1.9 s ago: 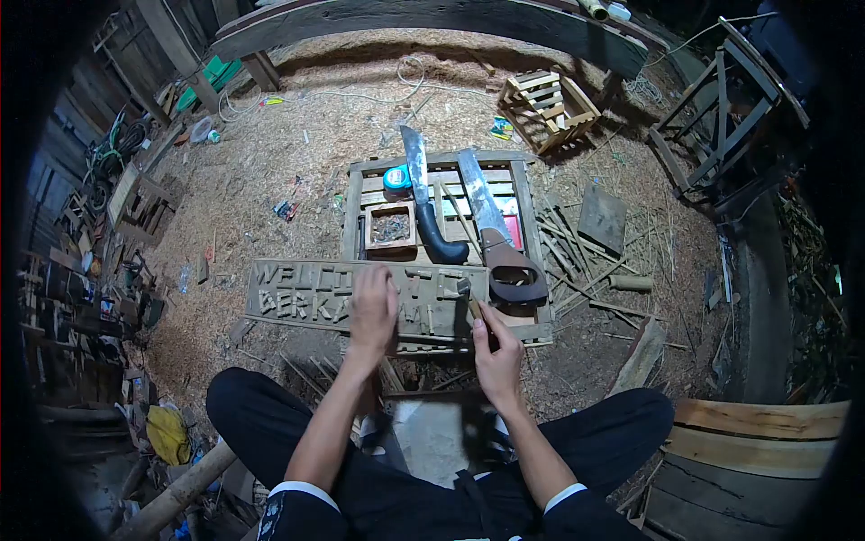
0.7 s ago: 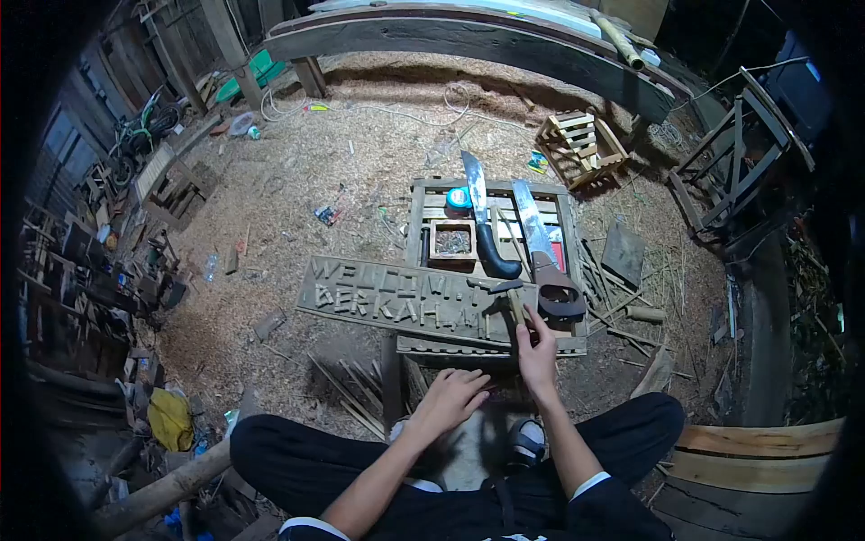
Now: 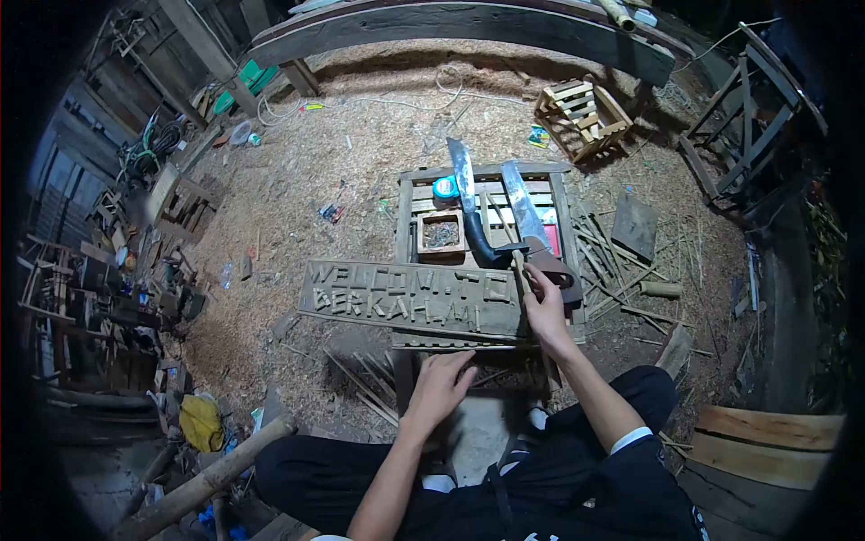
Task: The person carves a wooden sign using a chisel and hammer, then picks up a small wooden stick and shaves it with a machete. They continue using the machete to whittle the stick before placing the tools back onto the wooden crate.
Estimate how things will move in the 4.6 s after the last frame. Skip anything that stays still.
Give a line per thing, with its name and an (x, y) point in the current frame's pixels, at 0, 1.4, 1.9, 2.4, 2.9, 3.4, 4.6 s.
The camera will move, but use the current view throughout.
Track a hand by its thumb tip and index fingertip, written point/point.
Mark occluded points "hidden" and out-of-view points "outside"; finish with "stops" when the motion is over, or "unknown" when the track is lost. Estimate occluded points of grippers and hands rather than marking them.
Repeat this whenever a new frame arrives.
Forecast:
hammer with wooden handle: (523, 273) (510, 220) (510, 218) (498, 218) stops
left hand: (475, 368)/(472, 349) (490, 263)/(490, 244) (448, 239)/(447, 224) (443, 239)/(444, 216) (445, 236)/(446, 218) (445, 241)/(452, 226) (475, 240)/(464, 196)
right hand: (525, 289)/(524, 260) (512, 245)/(507, 213) (516, 243)/(511, 209) (505, 246)/(498, 210) (501, 248)/(501, 214) (479, 250)/(480, 219) (489, 240)/(489, 232)

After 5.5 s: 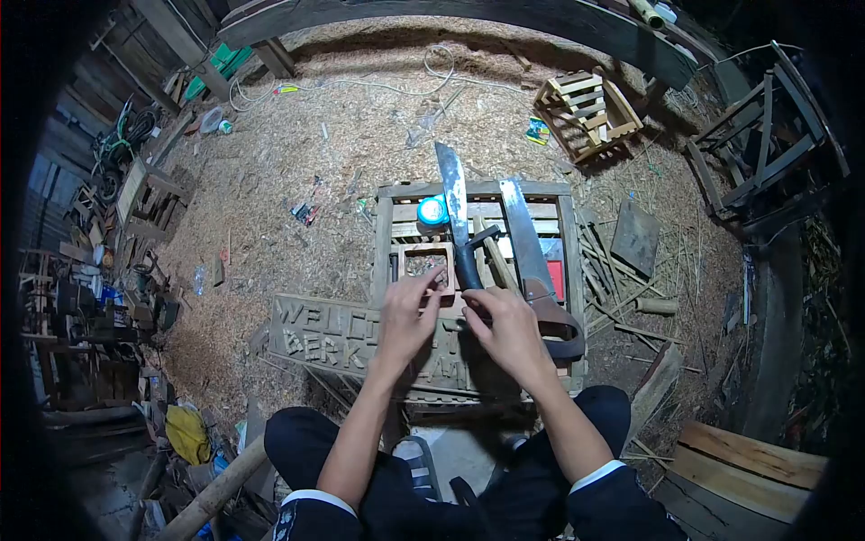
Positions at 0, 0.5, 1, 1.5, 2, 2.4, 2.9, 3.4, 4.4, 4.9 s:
hammer with wooden handle: (497, 262) (496, 259) (534, 239) (522, 243) (521, 251) (521, 251) (521, 251) (523, 265) (532, 274) (532, 274)
thin bamboo stick: hidden hidden (495, 247) (495, 247) (487, 254) (508, 310) (532, 310) (521, 307) (459, 285) (431, 266)
left hand: (439, 291)/(441, 268) (430, 276)/(428, 264) (460, 285)/(461, 270) (480, 296)/(482, 276) (478, 292)/(479, 260) (487, 312)/(487, 300) (495, 332)/(494, 315) (485, 342)/(484, 324) (426, 319)/(420, 312) (416, 309)/(416, 298)
right hand: (470, 308)/(471, 292) (505, 297)/(510, 263) (536, 281)/(533, 262) (515, 279)/(518, 276) (498, 267)/(509, 260) (522, 312)/(534, 297) (554, 325)/(569, 289) (542, 335)/(559, 292) (479, 300)/(494, 262) (459, 287)/(479, 275)

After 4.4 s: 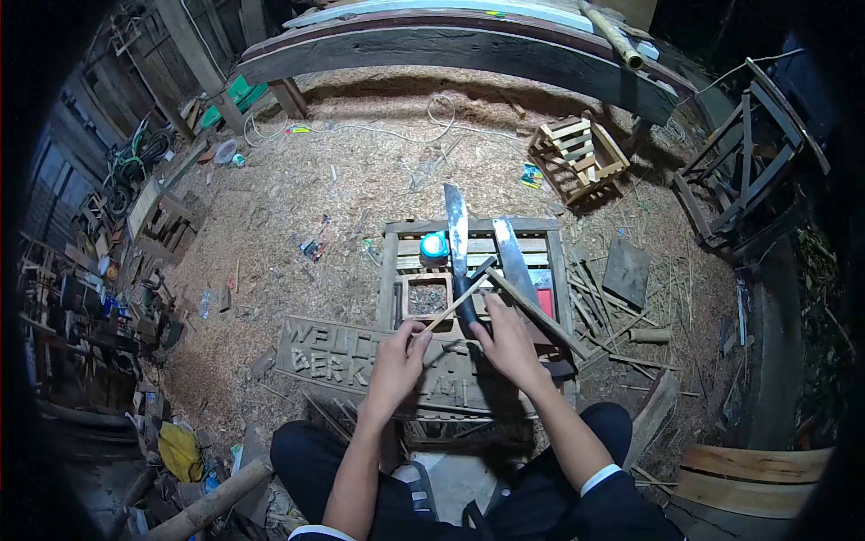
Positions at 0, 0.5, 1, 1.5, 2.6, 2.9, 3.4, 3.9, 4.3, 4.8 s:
machete with black handle: (459, 264) (460, 256) (552, 280) (610, 271) (626, 349) (601, 340) (502, 373) (487, 388) (484, 375) (545, 340)
thin bamboo stick: (457, 303) (433, 286) (478, 311) (559, 375) (564, 403) (556, 385) (558, 380) (559, 385) (560, 381) (531, 432)
left hand: (427, 333)/(422, 328) (419, 324)/(419, 316) (463, 340)/(472, 329) (522, 387)/(528, 374) (580, 430)/(584, 421) (551, 416)/(555, 421) (531, 435)/(528, 425) (529, 438)/(536, 429) (522, 437)/(532, 425) (512, 447)/(515, 456)
right hand: (476, 320)/(488, 287) (457, 310)/(475, 300) (525, 372)/(530, 370) (578, 372)/(589, 360) (586, 437)/(592, 429) (583, 436)/(591, 423) (543, 451)/(561, 427) (540, 456)/(559, 436) (538, 449)/(552, 427) (571, 405)/(577, 398)

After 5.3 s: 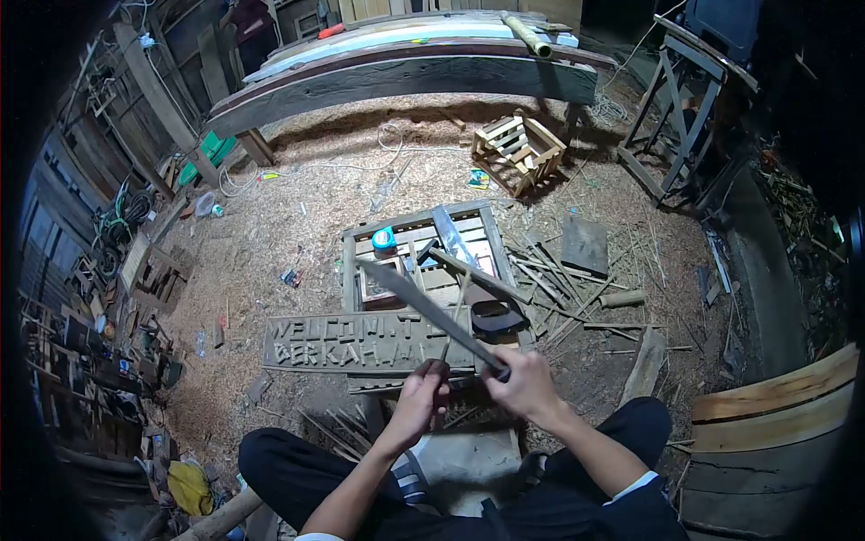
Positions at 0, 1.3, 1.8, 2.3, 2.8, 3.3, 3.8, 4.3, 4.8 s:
machete with black handle: (437, 315) (403, 326) (418, 326) (450, 299) (449, 308) (428, 341) (512, 326) (506, 323) (519, 312)
thin bamboo stick: (456, 318) (463, 306) (491, 312) (485, 312) (493, 317) (495, 324) (505, 345) (509, 340) (517, 329)
left hand: (437, 357)/(448, 372) (438, 356)/(445, 369) (461, 371)/(454, 382) (469, 366)/(474, 372) (470, 368)/(469, 375) (466, 372)/(462, 383) (485, 356)/(476, 356) (497, 344)/(486, 344) (513, 318)/(507, 321)
right hand: (485, 367)/(489, 354) (466, 378)/(472, 358) (480, 376)/(489, 358) (502, 360)/(507, 348) (503, 362)/(507, 348) (492, 386)/(493, 364) (520, 377)/(530, 378) (513, 377)/(523, 372) (521, 368)/(530, 366)

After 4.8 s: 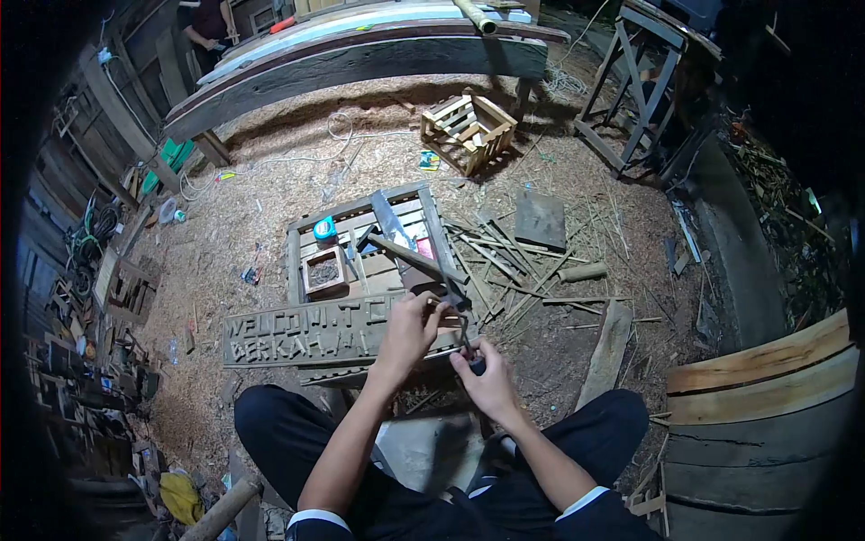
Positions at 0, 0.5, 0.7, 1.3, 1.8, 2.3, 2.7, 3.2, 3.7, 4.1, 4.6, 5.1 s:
machete with black handle: (450, 293) (447, 291) (454, 290) (446, 287) (450, 291) (451, 292) (462, 278) (455, 291) (461, 275) (448, 291) (462, 287) (461, 290)
right hand: (455, 351)/(466, 349) (464, 335)/(454, 357) (477, 335)/(460, 359) (467, 335)/(453, 365) (461, 340)/(455, 366) (469, 336)/(465, 362) (479, 335)/(468, 363) (471, 337)/(463, 364) (480, 335)/(464, 362) (479, 340)/(467, 371) stops

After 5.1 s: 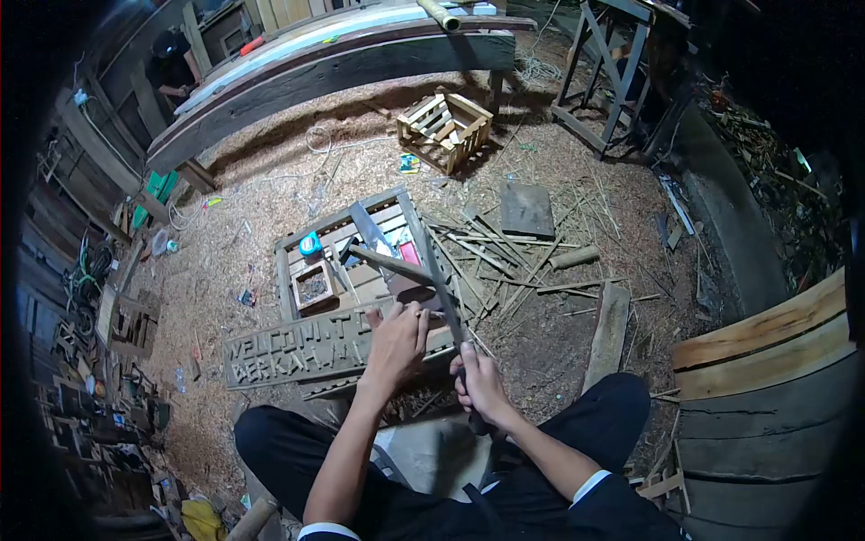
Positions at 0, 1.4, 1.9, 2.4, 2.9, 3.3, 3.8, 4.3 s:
machete with black handle: (443, 291) (420, 305) (421, 310) (429, 310) (424, 316) (442, 320) (366, 295) (375, 274)
thin bamboo stick: (438, 314) (438, 314) (436, 316) (430, 316) (425, 320) (398, 327) (359, 348) (359, 342)
left hand: (425, 311)/(418, 313) (413, 310)/(411, 316) (414, 314)/(412, 320) (405, 314)/(406, 322) (398, 311)/(403, 323) (356, 307)/(371, 320) (327, 316)/(351, 331) (351, 342)/(364, 345)
right hand: (465, 341)/(454, 372) (450, 353)/(452, 368) (451, 354)/(452, 369) (459, 356)/(466, 370) (458, 358)/(467, 371) (441, 350)/(455, 345) (384, 375)/(389, 371) (381, 349)/(391, 342)

